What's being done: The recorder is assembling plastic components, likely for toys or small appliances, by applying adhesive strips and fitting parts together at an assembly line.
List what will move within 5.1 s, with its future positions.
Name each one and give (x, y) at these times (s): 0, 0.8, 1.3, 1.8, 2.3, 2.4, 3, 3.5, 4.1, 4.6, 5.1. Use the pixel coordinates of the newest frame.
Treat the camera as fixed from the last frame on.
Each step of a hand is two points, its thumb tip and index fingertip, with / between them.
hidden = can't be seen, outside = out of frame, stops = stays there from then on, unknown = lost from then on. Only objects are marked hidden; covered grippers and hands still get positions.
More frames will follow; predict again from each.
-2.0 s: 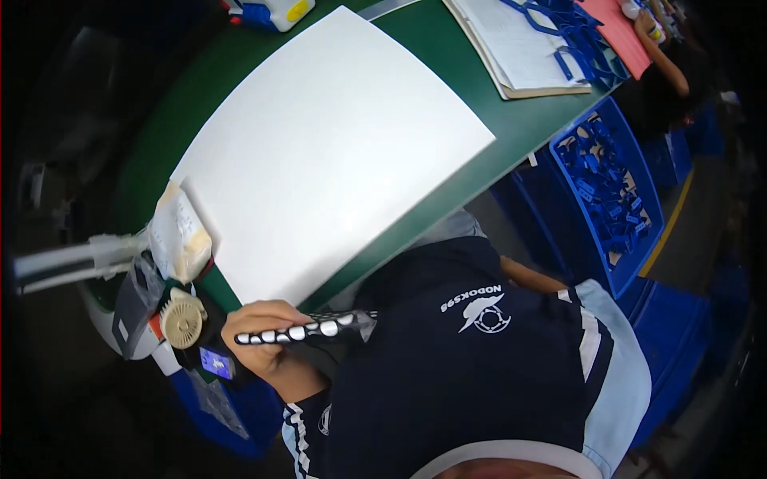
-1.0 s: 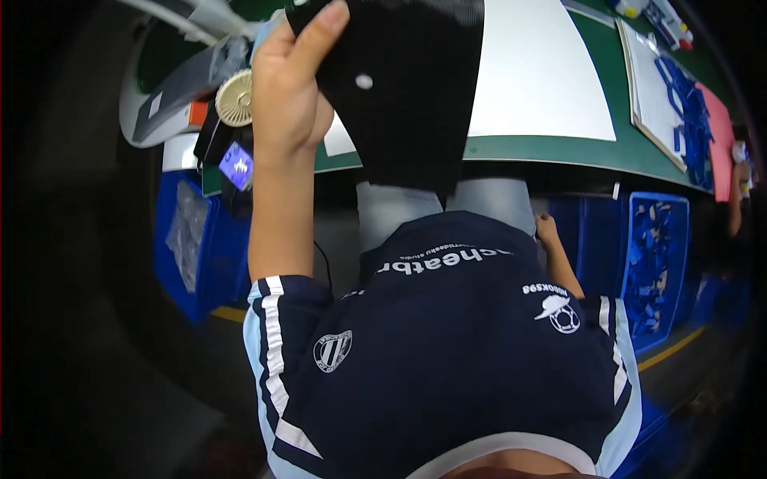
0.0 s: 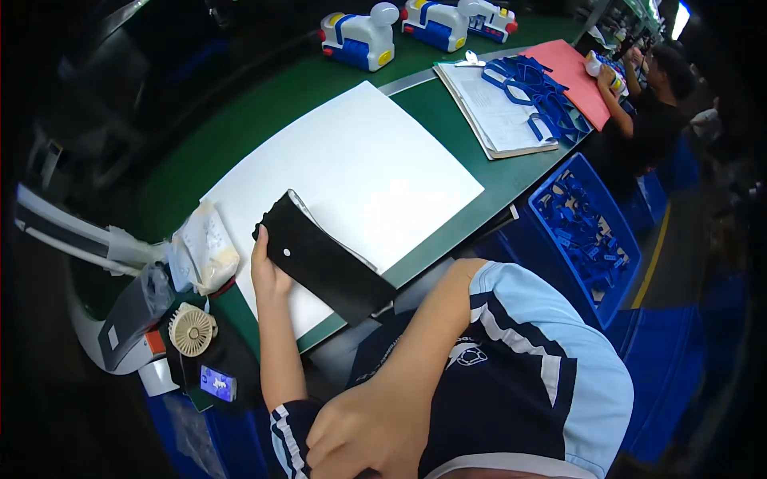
short black sheet of adhesive pads: (326, 260) (327, 272) (333, 255) (329, 257) (332, 264) (332, 263) (332, 264) (335, 264) (308, 239) stops
left hand: (265, 228)/(279, 216) (283, 227)/(284, 230) (293, 215)/(294, 219) (288, 218)/(290, 219) (297, 223)/(299, 210) (296, 224)/(299, 211) (294, 222)/(302, 219) (294, 222)/(305, 224) (256, 216)/(263, 212) (258, 215)/(264, 212) unknown
right hand: outside (305, 198)/(305, 192) (323, 181)/(321, 183) (315, 201)/(308, 179) (311, 206)/(310, 198) (311, 205)/(309, 201) (314, 199)/(313, 211) (316, 198)/(321, 213) (315, 215)/(308, 215) unknown

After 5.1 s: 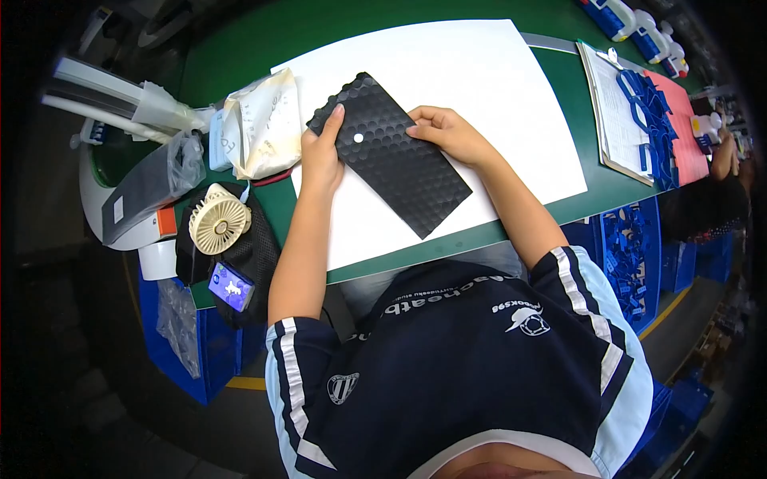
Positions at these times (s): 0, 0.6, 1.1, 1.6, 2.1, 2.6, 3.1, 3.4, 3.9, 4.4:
short black sheet of adhesive pads: (392, 156) (393, 156) (404, 176) (407, 178) (406, 177) (406, 177) (396, 165) (397, 166) (402, 167) (407, 163)
right hand: (407, 131)/(402, 131) (407, 129)/(401, 130) (407, 123)/(408, 136) (408, 127)/(408, 137) (408, 125)/(408, 136) (408, 126)/(407, 136) (411, 119)/(406, 128) (410, 123)/(404, 130) (416, 119)/(412, 124) (420, 116)/(414, 122)

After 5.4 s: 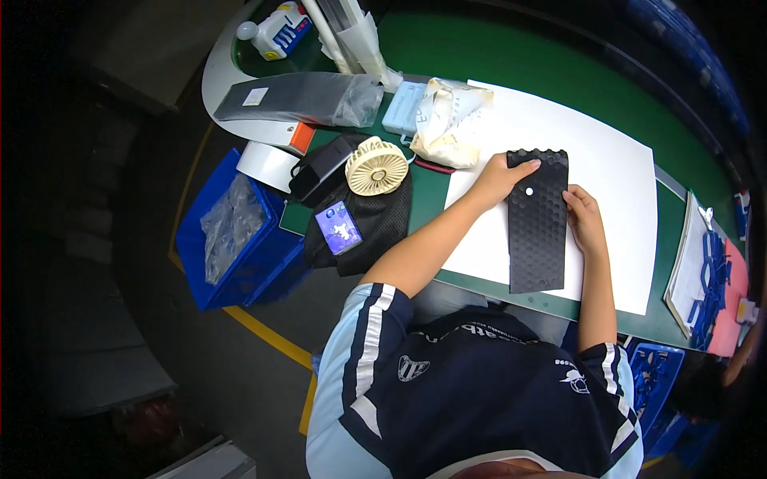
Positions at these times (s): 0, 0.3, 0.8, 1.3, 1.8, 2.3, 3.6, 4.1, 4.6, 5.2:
short black sheet of adhesive pads: (537, 222) (537, 220) (540, 234) (538, 243) (537, 247) (537, 244) (540, 223) (537, 226) (538, 225) (531, 243)
long black strip of adhesive pads: hidden hidden hidden (281, 98) (289, 100) (293, 100) (391, 101) (437, 99) (529, 91) (315, 98)
right hand: (564, 191)/(558, 192) (565, 190)/(558, 190) (406, 92)/(398, 91) (360, 93)/(368, 102) (355, 95)/(363, 102) (370, 95)/(377, 97) (572, 93)/(571, 96) (614, 127)/(598, 107) (650, 178)/(648, 158) (385, 80)/(385, 86)

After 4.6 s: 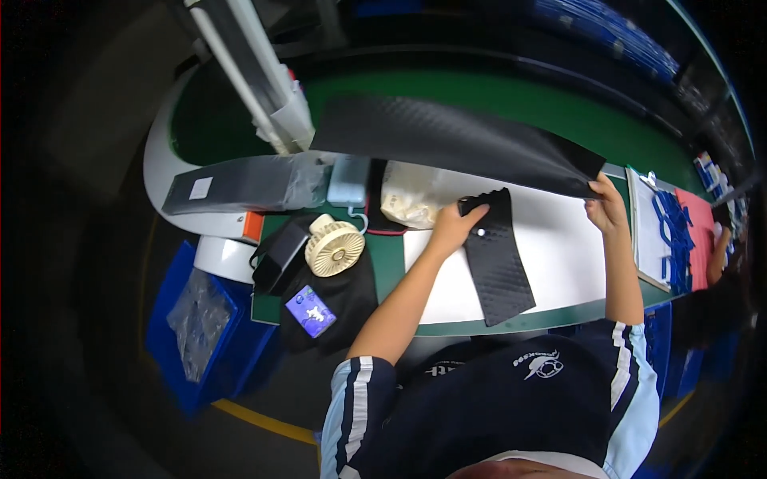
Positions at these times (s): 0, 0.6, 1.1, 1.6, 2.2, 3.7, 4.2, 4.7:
short black sheet of adhesive pads: (495, 257) (493, 275) (490, 269) (498, 256) (565, 381) (511, 338) (519, 335) (519, 336)
long black strip of adhesive pads: (461, 139) (259, 184) (269, 180) stops
blue and white toy train: (296, 93) (296, 93) (305, 93) (322, 76) (532, 237) (514, 264) stops
left hand: (485, 206)/(480, 204) (478, 212)/(467, 196) (486, 210)/(479, 210) (493, 209)/(487, 208) (546, 388)/(564, 366) (507, 341)/(511, 326) (511, 337)/(519, 323) (514, 337)/(522, 324)
right hand: (589, 180)/(583, 163) (324, 157)/(324, 162) (318, 87)/(289, 74) (343, 47)/(340, 17) (524, 129)/(519, 130) (542, 333)/(547, 322) (547, 307)/(545, 298) (542, 308)/(541, 304)

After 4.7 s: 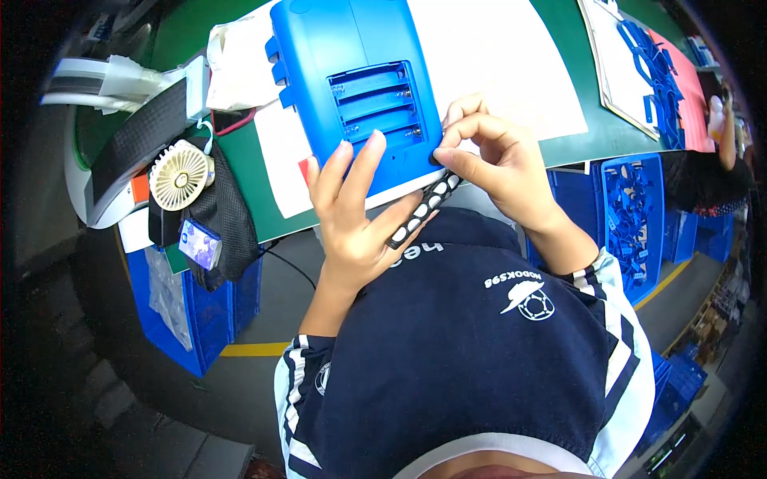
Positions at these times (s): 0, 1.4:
right hand: (443, 162)/(443, 155) (464, 179)/(466, 164)

